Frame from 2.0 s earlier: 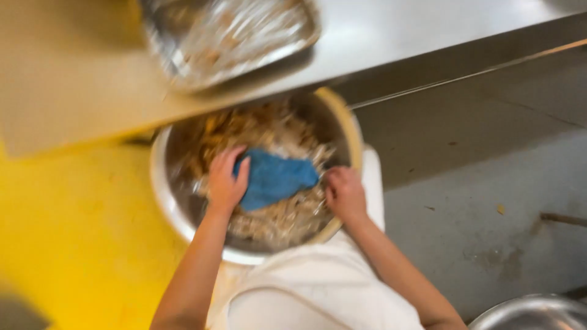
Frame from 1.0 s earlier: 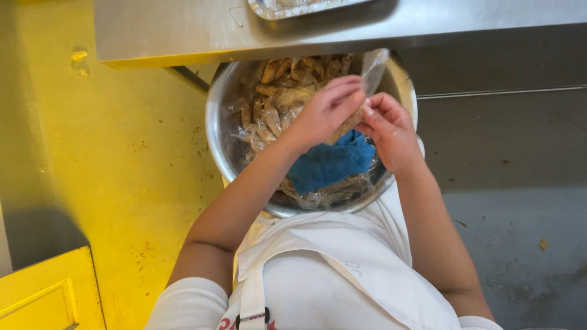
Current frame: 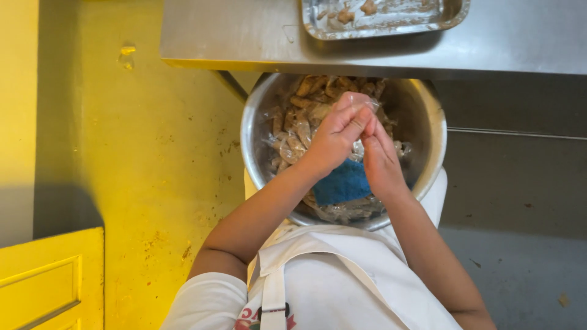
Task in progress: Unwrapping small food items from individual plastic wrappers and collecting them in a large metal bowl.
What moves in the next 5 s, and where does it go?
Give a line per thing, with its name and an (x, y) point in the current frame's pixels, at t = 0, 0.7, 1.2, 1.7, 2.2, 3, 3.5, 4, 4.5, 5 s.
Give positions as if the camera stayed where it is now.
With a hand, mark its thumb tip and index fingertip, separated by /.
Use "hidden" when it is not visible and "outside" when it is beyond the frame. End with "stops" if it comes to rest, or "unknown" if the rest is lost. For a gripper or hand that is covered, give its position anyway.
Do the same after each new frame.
plastic-wrapped small sausage: (360, 143) (370, 149) (377, 148) (375, 155) (376, 165) (434, 180) (404, 171) (391, 128) (408, 131) (398, 113)
small metal safety pin: (289, 34) (290, 68) (290, 48) (290, 28) (282, 26) stops
left hand: (367, 108)/(371, 130) (288, 66)/(288, 59) (383, 132)/(394, 130) (282, 20)/(283, 11) (375, 125)/(384, 118) (311, 36)/(321, 19) (308, 86)/(315, 56) (377, 129)/(387, 138) (398, 143)/(418, 124) (403, 139)/(405, 158)
right hand: (361, 134)/(347, 126) (381, 141)/(372, 144) (397, 131)/(396, 126) (401, 134)/(392, 139) (386, 139)/(374, 145) (434, 168)/(422, 172) (396, 156)/(392, 161) (394, 123)/(391, 125) (408, 127)/(401, 130) (420, 111)/(417, 111)

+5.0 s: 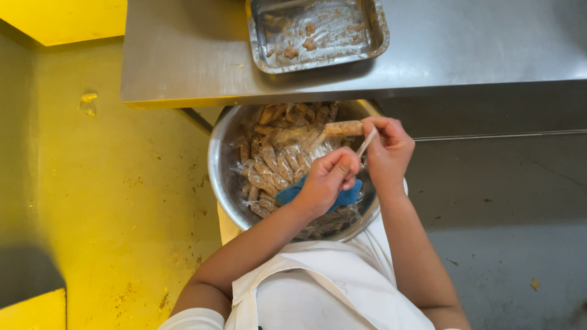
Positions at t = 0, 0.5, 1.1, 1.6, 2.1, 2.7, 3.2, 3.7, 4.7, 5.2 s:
plastic-wrapped small sausage: (344, 129) (345, 167) (357, 162) (361, 130) (351, 148) (346, 165) (348, 170) (338, 180) (333, 198) (356, 187)
left hand: (350, 151)/(355, 167) (334, 133)/(334, 151) (247, 78)/(244, 61) (248, 98)/(248, 100) (341, 148)/(337, 144) (241, 64)/(251, 58) (294, 122)/(303, 118) (338, 182)/(338, 183) (324, 179)/(326, 184) (327, 189)/(324, 182)
right hand: (363, 125)/(361, 126) (360, 142)/(355, 149) (379, 151)/(378, 152) (380, 140)/(379, 144) (364, 147)/(361, 151) (355, 167)/(354, 164) (355, 171)/(353, 168) (344, 180)/(339, 175) (334, 192)/(325, 195) (355, 184)/(346, 185)

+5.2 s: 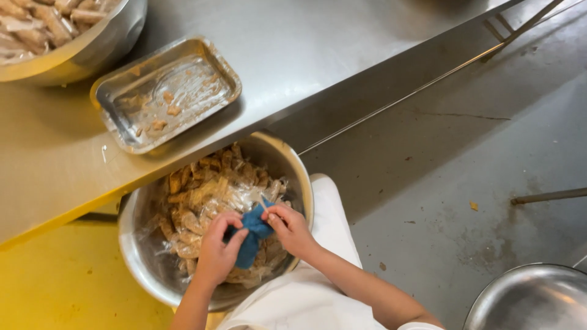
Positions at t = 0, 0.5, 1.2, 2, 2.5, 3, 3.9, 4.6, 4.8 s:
blue cloth: (250, 234) (243, 247) (230, 256) stops
plastic-wrapped small sausage: (271, 218) (251, 239) (249, 211) hidden hidden hidden hidden outside outside
plastic-wrapped small sausage: hidden hidden hidden (267, 184) (246, 225) (263, 223) (284, 183) (258, 209) (246, 212)
left hand: (247, 233)/(241, 228) (235, 234)/(242, 235) (256, 229)/(241, 197) (258, 216)/(259, 206) (219, 166)/(232, 173) (190, 192)/(193, 178) (249, 179)/(241, 171) (241, 212)/(223, 184) (232, 206)/(243, 213)
right hand: (269, 216)/(262, 220) (246, 235)/(243, 239) (262, 194)/(254, 192) (271, 188)/(270, 186) (247, 198)/(244, 206) (255, 210)/(249, 216) (282, 185)/(278, 196) (252, 205)/(257, 212) (249, 207)/(249, 213)

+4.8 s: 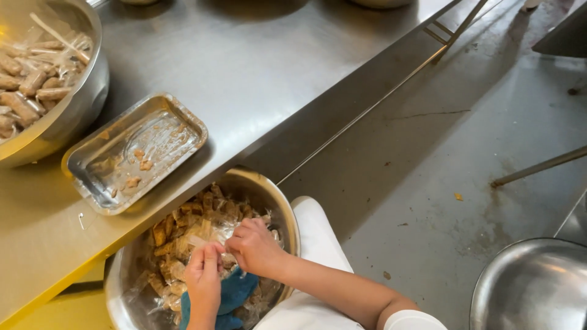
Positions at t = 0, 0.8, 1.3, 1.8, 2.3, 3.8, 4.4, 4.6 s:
blue cloth: (229, 293) (229, 293) (229, 293) (229, 293) (229, 293) (206, 288) (186, 299) (184, 281)
plastic-wrapped small sausage: (229, 250) (238, 279) (234, 266) (232, 271) (245, 270) (240, 288) (231, 290) (235, 261)
left hand: (214, 247)/(227, 252) (220, 264)/(231, 274) (235, 266)/(231, 255) (231, 268)/(230, 270) (235, 272)/(233, 267) (212, 283)/(208, 276) (190, 281)/(188, 276) (208, 267)/(182, 252)
right hand: (231, 245)/(232, 251) (234, 260)/(236, 266) (235, 254)/(234, 258) (238, 262)/(234, 259) (238, 269)/(234, 271) (229, 284)/(230, 290) (225, 291)/(220, 296) (230, 250)/(224, 252)

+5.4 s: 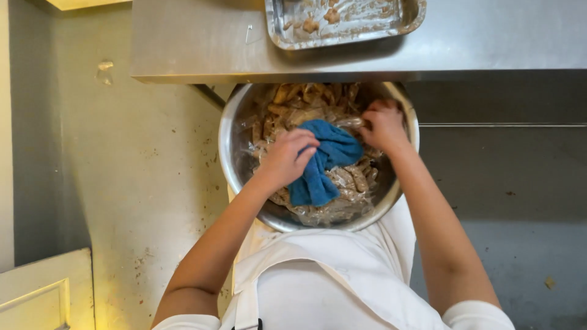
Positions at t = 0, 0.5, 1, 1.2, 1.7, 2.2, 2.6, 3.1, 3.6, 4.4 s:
blue cloth: (321, 158) (296, 176) stops
plastic-wrapped small sausage: (368, 126) (356, 164) (337, 183) (335, 173) (359, 159) (346, 152) (351, 155) (348, 159) (371, 174) (334, 149)
small metal safety pin: (248, 33) (248, 33) (248, 33) (248, 33) (258, 39) (240, 42) (225, 45) (206, 48) stops
left hand: (318, 154)/(320, 151) (372, 127)/(381, 135) (331, 99)/(341, 119) (341, 113)/(349, 134) (268, 75)/(257, 45) (344, 131)/(340, 133) (275, 45)/(280, 49) (353, 146)/(361, 137) (342, 131)/(336, 123) (325, 145)/(333, 152)
right hand: (360, 130)/(363, 121) (360, 157)/(354, 149) (348, 159)/(343, 164) (349, 155)/(336, 149) (365, 152)/(354, 155) (366, 134)/(361, 131) (372, 137)/(369, 135) (357, 139)/(348, 143) (372, 165)/(367, 171) (346, 135)/(342, 135)

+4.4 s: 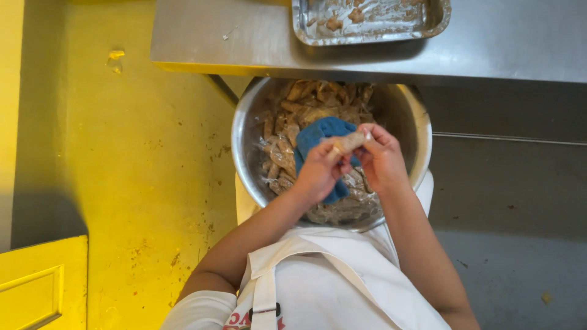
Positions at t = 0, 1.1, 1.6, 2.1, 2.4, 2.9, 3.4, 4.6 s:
blue cloth: (323, 151) (323, 151) (323, 151) (344, 154) (336, 166) (318, 153) (308, 146) (308, 146)
plastic-wrapped small sausage: (349, 143) (347, 175) (368, 177) (370, 177) (348, 175) (338, 168) hidden hidden
left hand: (342, 138)/(349, 146) (347, 169)/(346, 165) (366, 169)/(365, 166) (347, 156)/(345, 150) (345, 165)/(345, 155) (315, 134)/(311, 121) unknown
right hand: (363, 130)/(359, 130) (352, 167)/(360, 160) (364, 171)/(360, 169) (375, 163)/(366, 163) (340, 169)/(336, 169) (337, 155)/(328, 155) (387, 128)/(379, 117) (367, 166)/(371, 158)

